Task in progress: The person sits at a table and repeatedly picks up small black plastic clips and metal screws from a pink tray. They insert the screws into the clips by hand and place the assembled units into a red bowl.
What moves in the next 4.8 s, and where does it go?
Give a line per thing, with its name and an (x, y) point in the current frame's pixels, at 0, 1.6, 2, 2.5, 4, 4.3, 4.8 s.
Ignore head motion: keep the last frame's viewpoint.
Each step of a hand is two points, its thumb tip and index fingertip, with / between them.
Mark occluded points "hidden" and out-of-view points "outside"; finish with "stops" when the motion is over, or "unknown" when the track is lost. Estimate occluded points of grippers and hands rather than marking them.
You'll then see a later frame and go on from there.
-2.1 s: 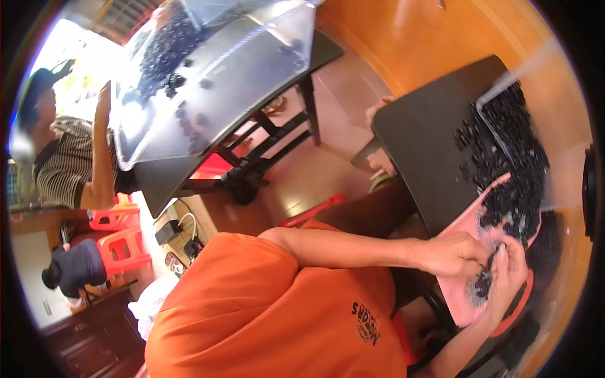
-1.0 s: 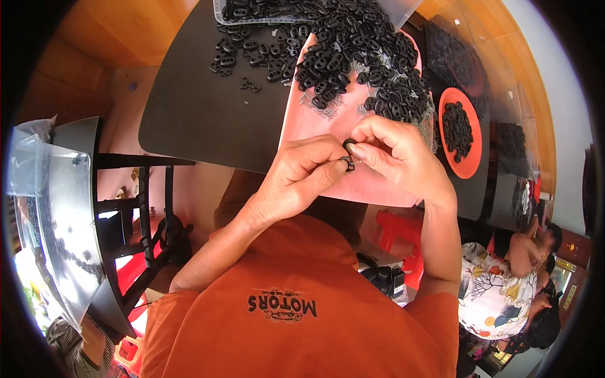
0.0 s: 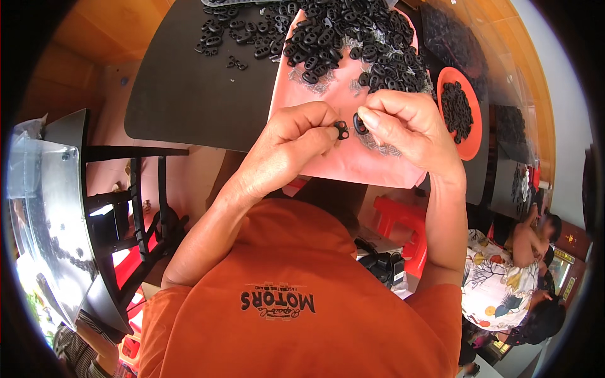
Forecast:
black oval clip shell: (360, 124) (345, 113) hidden hidden (338, 154) (344, 157) (350, 154)
black two-ring clip insert: (341, 130) (339, 115) hidden hidden hidden hidden hidden
left hand: (331, 132)/(336, 141) (328, 121)/(334, 134) (342, 124)/(353, 136) (349, 126)/(344, 136) (322, 148)/(310, 169) (326, 148)/(313, 171) (339, 144)/(334, 165)
right hand: (364, 115)/(380, 132) (331, 132)/(344, 105) (361, 132)/(352, 104) (344, 142)/(353, 112) (337, 156)/(352, 144) (358, 144)/(359, 146) (342, 167)/(367, 154)

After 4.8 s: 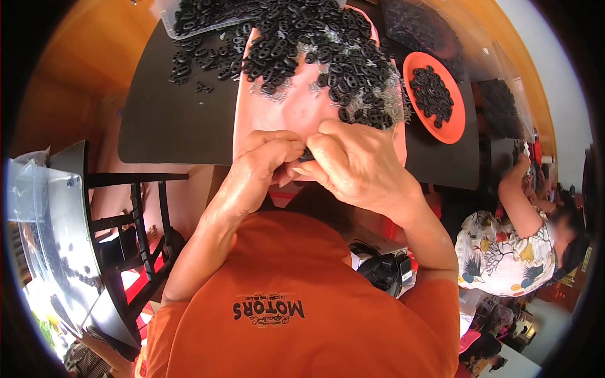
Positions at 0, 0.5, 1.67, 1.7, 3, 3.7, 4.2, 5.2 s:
black oval clip shell: (306, 154) (326, 162) hidden hidden hidden hidden hidden hidden
black oval clip: hidden hidden hidden hidden (317, 68) (313, 84) stops
left hand: (293, 147)/(294, 167) (313, 152)/(320, 166) (332, 159)/(312, 169) (332, 159)/(312, 169) (327, 151)/(294, 162) (327, 150)/(291, 162) (318, 156)/(294, 166) (323, 150)/(290, 159)
right hand: (301, 168)/(321, 152) (333, 154)/(349, 160) (352, 87)/(362, 87) (345, 88)/(356, 87) (322, 69)/(328, 66) (327, 83)/(318, 76) (333, 91)/(331, 85) (317, 70)/(316, 61)

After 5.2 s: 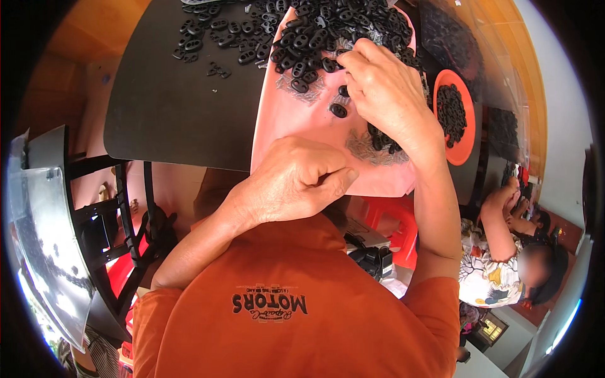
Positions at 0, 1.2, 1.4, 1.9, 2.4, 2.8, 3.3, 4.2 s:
black two-ring clip insert: hidden (330, 170) (338, 176) (341, 164) (342, 171) (341, 167) (334, 165) (330, 145)
left hand: (350, 171)/(315, 175) (322, 157)/(331, 175) (326, 187)/(327, 194) (326, 165)/(317, 175) (325, 170)/(326, 177) (325, 166)/(324, 173) (323, 166)/(322, 173) (316, 147)/(325, 156)
right hand: (350, 74)/(350, 64) (332, 178)/(363, 180) (334, 190)/(350, 186) (350, 93)/(349, 83) (354, 106)/(349, 93) (343, 124)/(346, 117) (345, 117)/(349, 110) (347, 114)/(354, 110)

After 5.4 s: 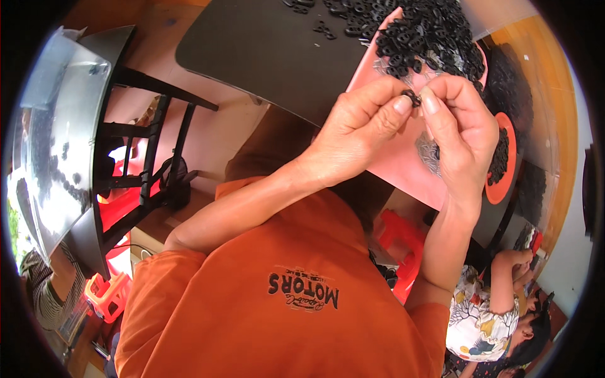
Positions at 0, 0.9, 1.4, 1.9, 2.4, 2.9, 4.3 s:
black two-ring clip insert: (410, 98) (418, 112) (419, 112) (419, 112) (416, 112) (414, 120) (411, 117)
left hand: (413, 104)/(419, 107) (419, 117)/(426, 119) (416, 114)/(419, 127) (416, 113)/(418, 127) (410, 110)/(413, 127) (411, 119)/(410, 135) (410, 114)/(413, 134)
right hand: (429, 96)/(427, 95) (430, 109)/(426, 108) (432, 105)/(425, 99) (442, 106)/(433, 103) (441, 100)/(438, 74) (426, 105)/(423, 85) (419, 100)/(415, 80)

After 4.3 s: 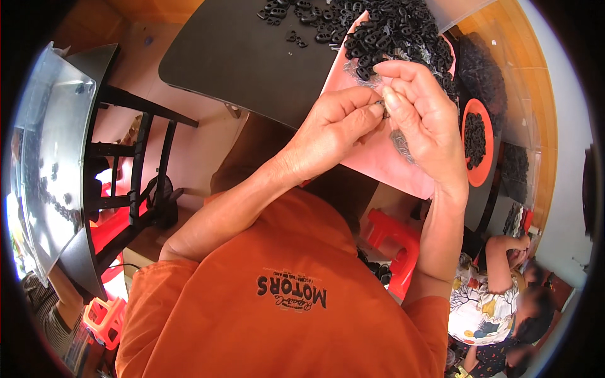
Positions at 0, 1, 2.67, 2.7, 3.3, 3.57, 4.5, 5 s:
black two-ring clip insert: (383, 109) (385, 108) (386, 121) (386, 120) (384, 129) (383, 126) (380, 137) (379, 133)
black oval clip shell: hidden hidden hidden hidden (402, 92) (402, 92) (396, 101) (393, 110)
small metal spring: hidden (392, 97) hidden hidden hidden hidden (390, 137) (388, 134)
left hand: (381, 106)/(386, 124) (386, 108)/(383, 125) (386, 118)/(390, 136) (386, 119)/(389, 137) (381, 128)/(378, 142) (381, 125)/(379, 140) (376, 134)/(373, 145) (371, 129)/(373, 140)
right hand: (387, 92)/(383, 74) (393, 105)/(399, 105) (394, 120)/(399, 122) (394, 120)/(399, 122) (390, 124)/(398, 129) (385, 127)/(396, 133) (413, 106)/(411, 100) (397, 116)/(405, 110)

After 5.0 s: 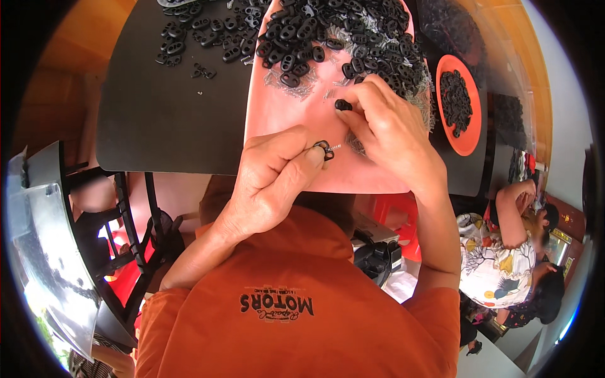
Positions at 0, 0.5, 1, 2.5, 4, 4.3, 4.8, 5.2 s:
black two-ring clip insert: (323, 150) (325, 148) (333, 163) (319, 151) (306, 153) hidden hidden hidden
black oval clip shell: (343, 105) (348, 109) (338, 132) (340, 139) (316, 148) (313, 152) (314, 173) (308, 182)
small metal spring: (336, 147) (338, 145) (345, 160) (329, 147) hidden hidden hidden hidden
left hand: (311, 151)/(321, 157) (314, 149)/(324, 156) (328, 163)/(333, 168) (313, 153)/(316, 171) (297, 157)/(302, 175) (290, 157)/(305, 169) (295, 164)/(296, 188) (291, 173)/(283, 195)
right hand: (350, 111)/(357, 102) (347, 114)/(347, 102) (346, 129)/(340, 123) (344, 135)/(346, 149) (311, 162)/(319, 140) (299, 173)/(311, 144) (309, 187)/(322, 155) (291, 193)/(328, 179)

